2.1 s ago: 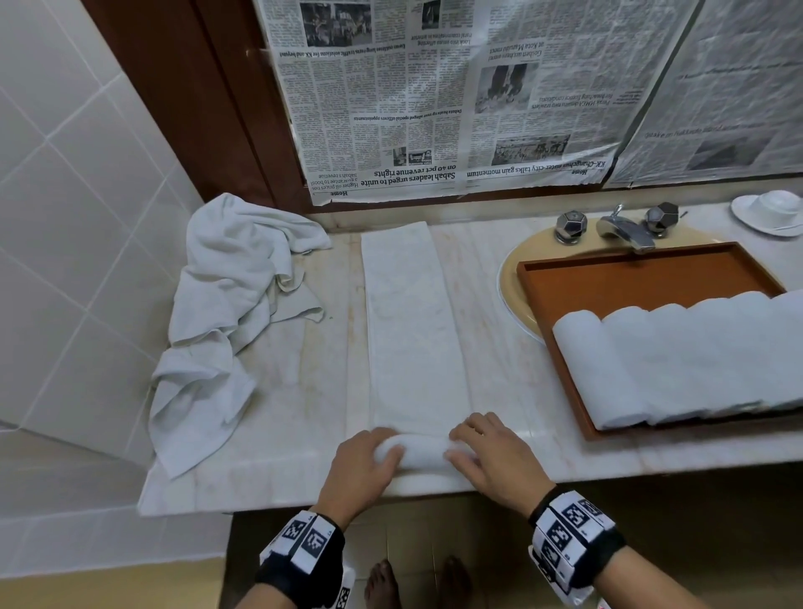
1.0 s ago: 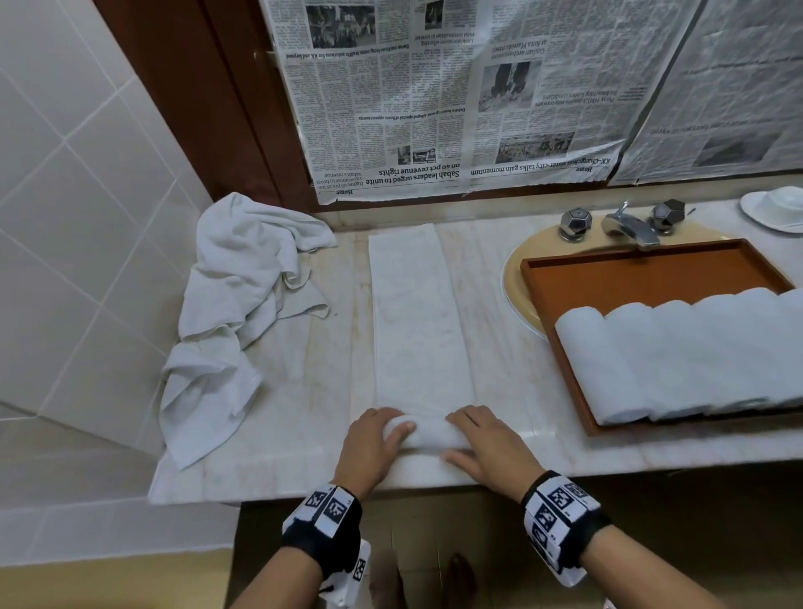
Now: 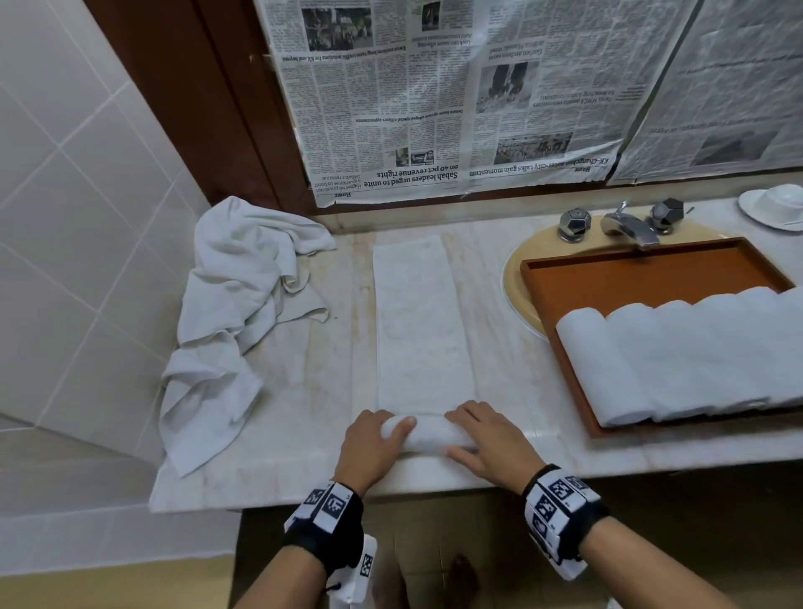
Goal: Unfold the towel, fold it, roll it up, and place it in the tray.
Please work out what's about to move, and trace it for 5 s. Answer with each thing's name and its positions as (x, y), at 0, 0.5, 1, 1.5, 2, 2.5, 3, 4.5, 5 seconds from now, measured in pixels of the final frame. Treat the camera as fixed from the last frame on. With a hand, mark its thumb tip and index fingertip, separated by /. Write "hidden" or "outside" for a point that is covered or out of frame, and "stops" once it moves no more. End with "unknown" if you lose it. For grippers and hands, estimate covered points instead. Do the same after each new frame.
white hand towel: (425, 367) (429, 373) (429, 368) (426, 370) (424, 376) (431, 383) (433, 383) (432, 377) (434, 388)
left hand: (409, 417)/(401, 421) (422, 439)/(413, 425) (430, 443)/(420, 412) (427, 412)/(418, 397) (430, 433)/(421, 418) (430, 449)/(419, 410) (431, 444)/(420, 399) (433, 407)/(424, 387) (430, 415)/(416, 381)
right hand: (441, 450)/(447, 420) (451, 416)/(456, 414) (447, 427)/(448, 408) (448, 441)/(451, 404) (451, 435)/(451, 405) (447, 429)/(448, 414) (442, 424)/(447, 403) (450, 412)/(456, 384) (441, 404)/(450, 396)

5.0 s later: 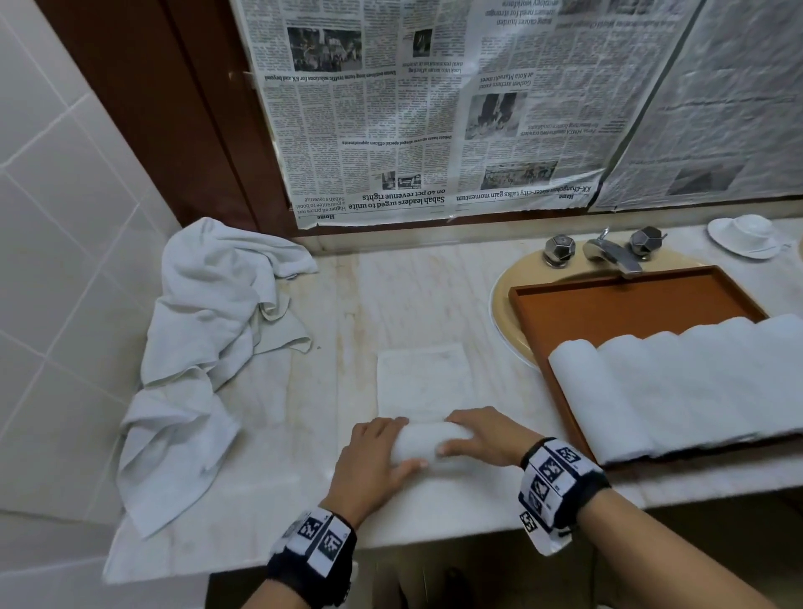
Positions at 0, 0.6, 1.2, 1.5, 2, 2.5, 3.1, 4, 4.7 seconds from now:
white hand towel: (428, 427) (433, 427) (435, 432) (426, 433) (433, 437) (424, 430) (473, 412) (578, 330) (577, 329)
left hand: (425, 459)/(408, 419) (432, 456)/(419, 404) (437, 456)/(425, 405) (434, 431)/(422, 413) (436, 458)/(418, 420) (430, 431)/(404, 419) (478, 415)/(455, 402) (601, 320)/(560, 324) (588, 313)/(559, 322)
right hand: (436, 446)/(444, 435) (445, 442)/(450, 423) (453, 451)/(446, 416) (458, 471)/(455, 418) (448, 450)/(447, 408) (443, 449)/(443, 408) (500, 438)/(493, 391) (622, 332)/(593, 306) (614, 317)/(600, 300)

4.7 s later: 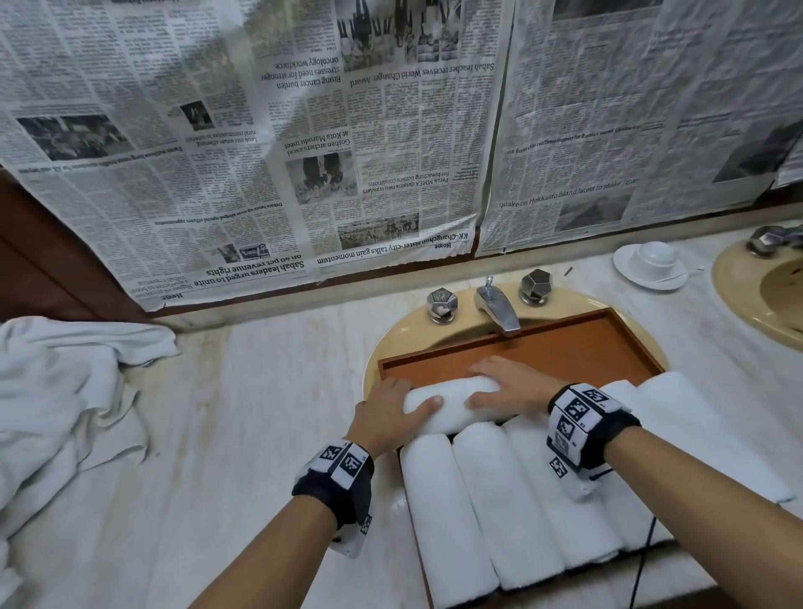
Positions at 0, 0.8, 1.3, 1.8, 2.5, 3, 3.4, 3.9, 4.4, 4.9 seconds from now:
white hand towel: (452, 402) (425, 406) (454, 403) stops
white hand towel: (31, 458) (31, 458) (31, 458) (31, 458) outside outside outside outside outside outside
left hand: (439, 397)/(418, 404) (346, 428)/(334, 398) (101, 555)/(102, 511) outside outside outside outside (64, 575)/(74, 580) (199, 580)/(187, 537) (71, 557)/(76, 553)
right hand: (465, 401)/(467, 372) (404, 426)/(411, 369) (166, 557)/(195, 477) (56, 552)/(83, 492) (31, 419)/(52, 389) (38, 406)/(32, 411) (79, 454)/(91, 462) (196, 530)/(212, 503) (230, 561)/(262, 511) (232, 513)/(238, 494)

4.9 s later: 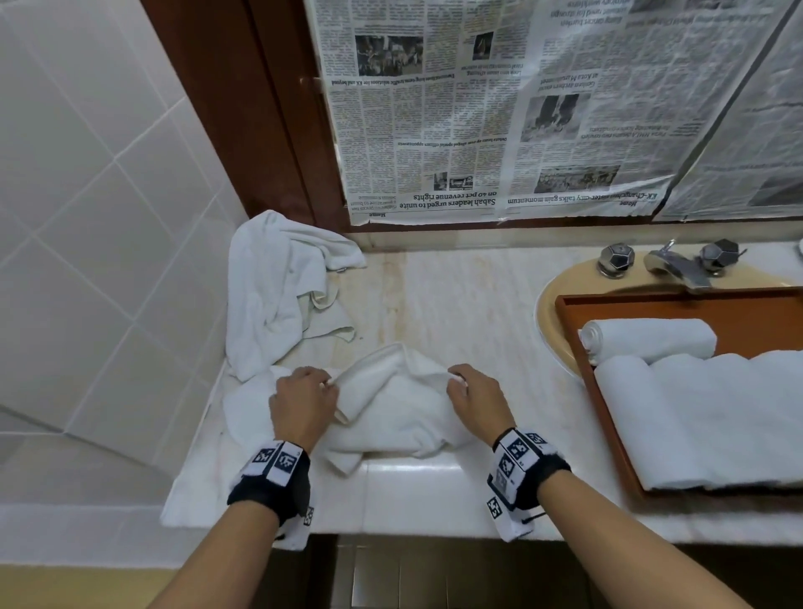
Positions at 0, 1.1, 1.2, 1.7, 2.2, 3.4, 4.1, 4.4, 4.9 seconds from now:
white hand towel: (383, 404) (422, 522) (411, 525) (447, 508) (450, 460) (445, 396) stops
left hand: (330, 387)/(329, 387) (365, 504)/(367, 510) (350, 505)/(361, 508) (305, 444)/(308, 447) (332, 371)/(334, 377) (364, 268)/(364, 275) (409, 278)/(398, 265) (413, 280)/(403, 264) (420, 302)/(410, 282)
right hand: (453, 382)/(450, 372) (509, 515)/(509, 520) (510, 518)/(514, 532) (579, 477)/(567, 465) (578, 370)/(584, 377) (510, 267)/(506, 267) (463, 278)/(475, 258) (461, 283)/(473, 264) (453, 302)/(463, 282)

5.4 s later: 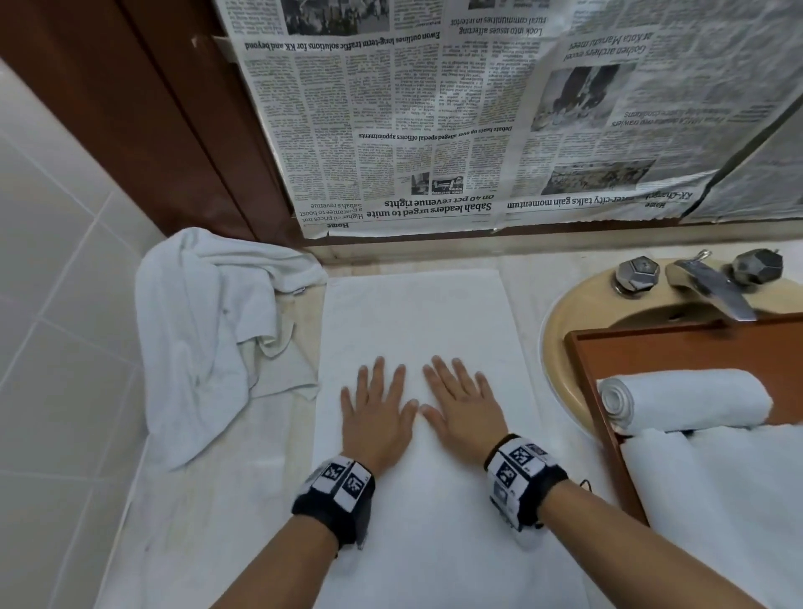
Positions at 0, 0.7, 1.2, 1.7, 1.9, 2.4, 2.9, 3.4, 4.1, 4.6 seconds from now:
white hand towel: (427, 450) (427, 450) (427, 450) (427, 450) (427, 450) (427, 450) (423, 425) (434, 426) (429, 412) (404, 366)
left hand: (411, 398)/(399, 365) (357, 469)/(338, 429) (340, 530)/(330, 476) (324, 585)/(320, 516) (339, 518)/(328, 470) (467, 352)/(474, 325) (504, 318)/(515, 315) (497, 309)/(515, 314) (450, 286)/(453, 281) (355, 320)/(360, 315)
right hand: (424, 403)/(430, 366) (486, 451)/(495, 409) (496, 545)/(509, 483) (511, 578)/(530, 517) (539, 534)/(558, 502) (528, 401)/(535, 401) (509, 403)/(522, 390) (529, 384)/(534, 387) (494, 353)/(501, 365) (372, 380)/(372, 385)

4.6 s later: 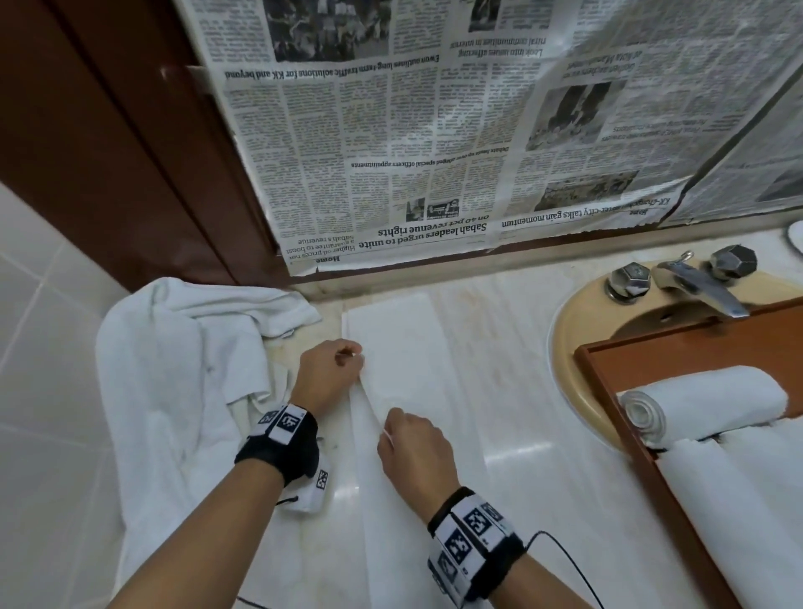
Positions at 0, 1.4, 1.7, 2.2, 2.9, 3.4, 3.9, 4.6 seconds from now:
white hand towel: (417, 404) (435, 462) (435, 462) (463, 478) (433, 513) (422, 519) (420, 505) (413, 474)
left hand: (356, 360)/(361, 353) (364, 348)/(355, 321) (386, 329)/(375, 307) (406, 405)/(417, 391) (367, 426)/(382, 423) (355, 428)/(369, 427) (369, 431)/(359, 431) (369, 409)/(367, 391)
right hand: (390, 428)/(391, 433) (439, 418)/(447, 373) (460, 393)/(467, 352) (482, 475)/(486, 476) (379, 584)/(386, 564) outside/(367, 575) outside/(363, 588) (437, 429)/(437, 390)

